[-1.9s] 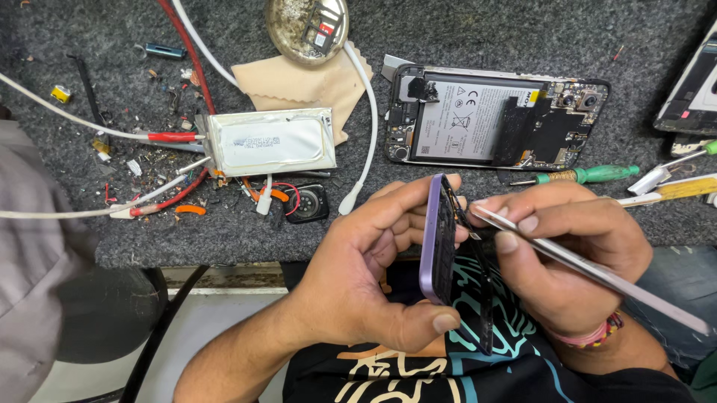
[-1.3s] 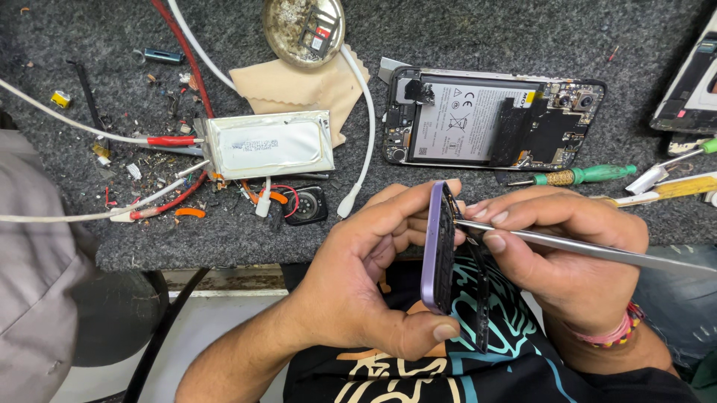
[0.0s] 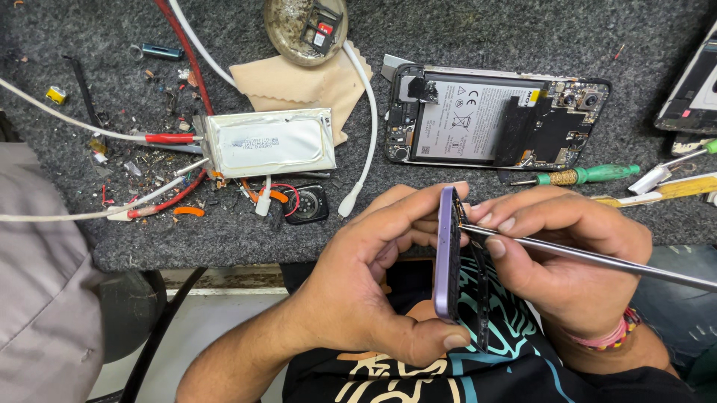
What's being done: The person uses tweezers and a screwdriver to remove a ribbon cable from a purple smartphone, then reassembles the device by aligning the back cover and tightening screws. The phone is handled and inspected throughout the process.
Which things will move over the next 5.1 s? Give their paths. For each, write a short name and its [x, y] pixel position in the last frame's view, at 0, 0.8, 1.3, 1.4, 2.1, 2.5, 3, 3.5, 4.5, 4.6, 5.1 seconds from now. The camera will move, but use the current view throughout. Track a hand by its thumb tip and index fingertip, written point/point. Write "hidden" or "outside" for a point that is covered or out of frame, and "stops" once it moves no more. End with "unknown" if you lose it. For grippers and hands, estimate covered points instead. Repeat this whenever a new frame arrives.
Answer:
purple phone frame: [457, 264] [456, 263] [457, 260] [457, 260] [456, 262] [428, 276] [383, 163] [377, 164] [379, 177] [380, 178] [384, 182]
metal tweezers: [588, 257] [588, 259] [583, 292] [581, 295] [588, 292] [518, 247] [453, 205] [497, 222] [499, 223] [498, 224] [509, 225]
left hand: [459, 348]/[457, 189] [457, 345]/[456, 184] [457, 341]/[451, 188] [458, 341]/[453, 187] [455, 327]/[452, 178] [408, 281]/[433, 173] [357, 47]/[438, 58] [468, 20]/[474, 125] [472, 17]/[466, 155] [474, 14]/[465, 158] [479, 31]/[451, 178]
right hand: [493, 238]/[508, 234] [492, 231]/[513, 228] [483, 233]/[509, 236] [481, 237]/[506, 238] [502, 245]/[533, 235] [535, 201]/[522, 193] [448, 204]/[456, 185] [523, 160]/[491, 128] [508, 181]/[464, 153] [508, 181]/[466, 157] [511, 183]/[467, 159]

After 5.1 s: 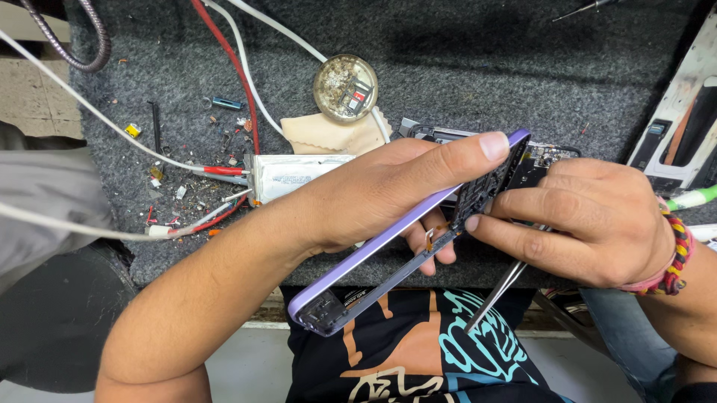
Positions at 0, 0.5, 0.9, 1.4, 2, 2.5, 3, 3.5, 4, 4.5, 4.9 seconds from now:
purple phone frame: [412, 232] [414, 233] [415, 232] [415, 233] [419, 220] [495, 208] [529, 224] [527, 229] [533, 222] [531, 218] [530, 215]
metal tweezers: [514, 273] [504, 272] [506, 272] [503, 274] [536, 263] [615, 148] [635, 148] [637, 156] [624, 181] [613, 193] [595, 207]
left hand: [498, 136]/[467, 231] [504, 139]/[474, 229] [505, 136]/[474, 224] [503, 138]/[470, 227] [483, 119]/[484, 191] [501, 209]/[512, 75] [518, 269]/[529, 124] [538, 280]/[530, 132] [529, 291]/[536, 136] [530, 294]/[531, 137] [529, 290]/[529, 131]
right hand: [515, 239]/[480, 217] [508, 236]/[477, 215] [512, 233]/[477, 213] [509, 234]/[477, 212] [498, 211]/[500, 197] [535, 168]/[538, 151] [537, 180]/[548, 158] [543, 183]/[552, 162] [541, 179]/[556, 160] [543, 172]/[558, 151] [540, 166]/[556, 149]

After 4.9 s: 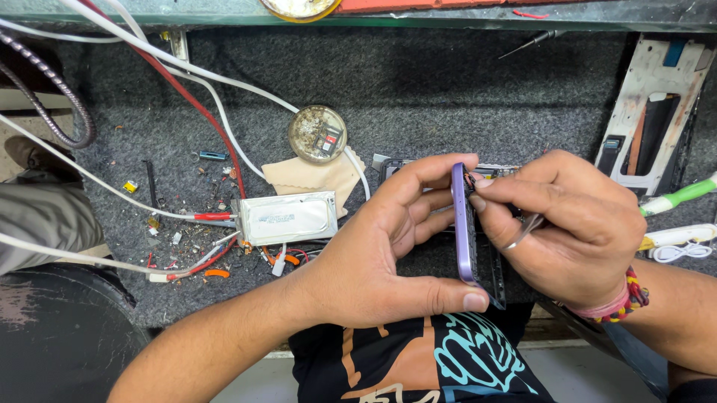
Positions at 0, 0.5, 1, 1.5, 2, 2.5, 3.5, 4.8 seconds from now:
metal tweezers: [529, 226] [520, 232] [515, 221] [609, 193] [597, 231] [590, 237] [581, 239] [587, 231]
left hand: [472, 306]/[465, 164] [472, 308]/[465, 167] [466, 292]/[465, 153] [467, 276]/[468, 148] [461, 282]/[468, 150] [460, 283]/[469, 151] [461, 281]/[467, 150] [452, 274]/[455, 150]
right hand: [481, 192]/[488, 178] [480, 192]/[486, 179] [494, 194]/[487, 170] [565, 181]/[580, 179] [499, 202]/[531, 208] [493, 201]/[527, 208] [492, 200]/[528, 206] [495, 207]/[528, 211]

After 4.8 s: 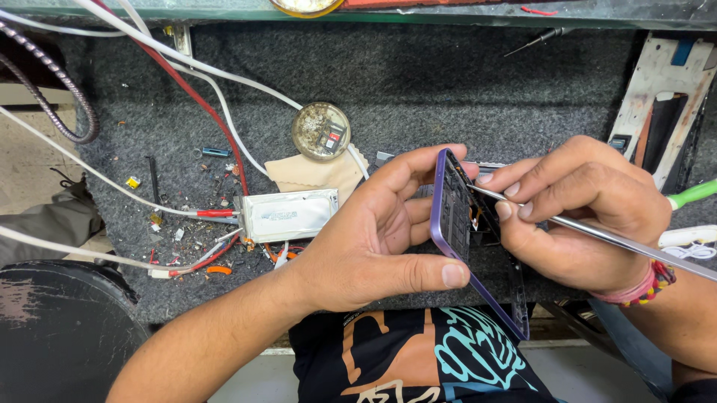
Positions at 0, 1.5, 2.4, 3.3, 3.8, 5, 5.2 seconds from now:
metal tweezers: [592, 232] [569, 254] [577, 256] [586, 241] [587, 248] [559, 257] [556, 260]
left hand: [456, 274]/[459, 150] [453, 272]/[459, 149] [458, 274]/[460, 156] [458, 277]/[460, 159] [457, 278]/[459, 162] [470, 310]/[477, 175] [469, 305]/[478, 174]
right hand: [499, 207]/[532, 212] [491, 210]/[519, 223] [491, 213]/[524, 222] [490, 206]/[525, 213] [494, 208]/[530, 219] [484, 193]/[492, 189] [484, 203]/[487, 187]

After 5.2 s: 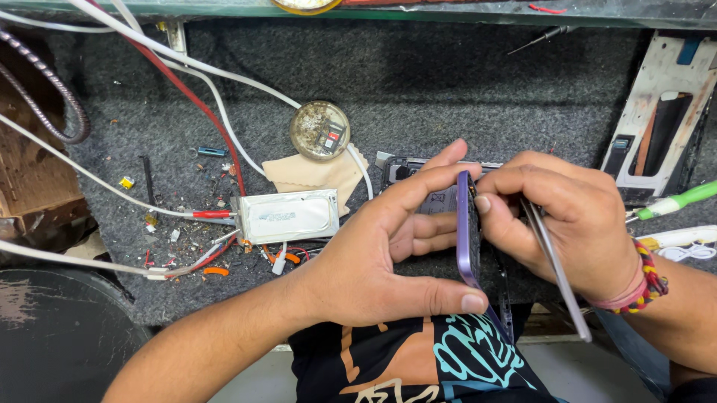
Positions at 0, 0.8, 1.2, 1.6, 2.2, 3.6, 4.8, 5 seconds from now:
purple phone frame: [478, 249] [478, 247] [470, 239] [456, 306] [446, 329] [428, 329] stops
metal tweezers: [552, 260] [633, 228] [565, 229] [535, 268] [522, 286] [487, 318] [484, 323] [484, 324]
left hand: [467, 306]/[475, 174] [450, 275]/[456, 151] [441, 251]/[439, 143] [392, 263]/[405, 244] [384, 287]/[395, 276] [393, 290]/[383, 284] [398, 298]/[384, 286] [395, 295]/[384, 286]
right hand: [480, 203]/[483, 187] [526, 169]/[504, 175] [487, 213]/[481, 196] [460, 262]/[451, 253] [455, 282]/[445, 267] [436, 312]/[452, 306] stops

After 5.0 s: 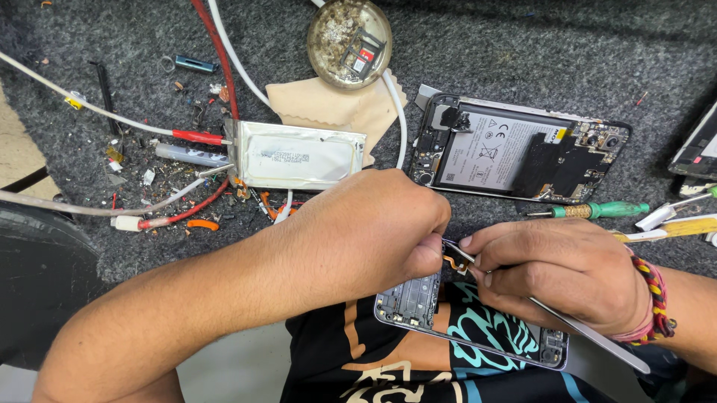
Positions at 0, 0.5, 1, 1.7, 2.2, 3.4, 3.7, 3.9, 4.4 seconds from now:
metal tweezers: [543, 306] [546, 304] [543, 307] [542, 312] [554, 309] [513, 298] [513, 300] [514, 298] [525, 293]
left hand: [433, 262]/[419, 249] [433, 259]/[417, 247] [434, 254]/[415, 248] [441, 256]/[417, 244] [398, 244]/[435, 229] [389, 238]/[431, 221] [393, 241]/[433, 222] [402, 247]/[429, 222] [411, 244]/[422, 218]
right hand: [478, 289]/[503, 286] [476, 286]/[504, 285] [484, 293]/[495, 284] [483, 295]/[495, 286] [483, 283]/[514, 288] [451, 281]/[472, 281] [453, 290]/[474, 286] [450, 285]/[473, 280] [454, 281]/[475, 274]

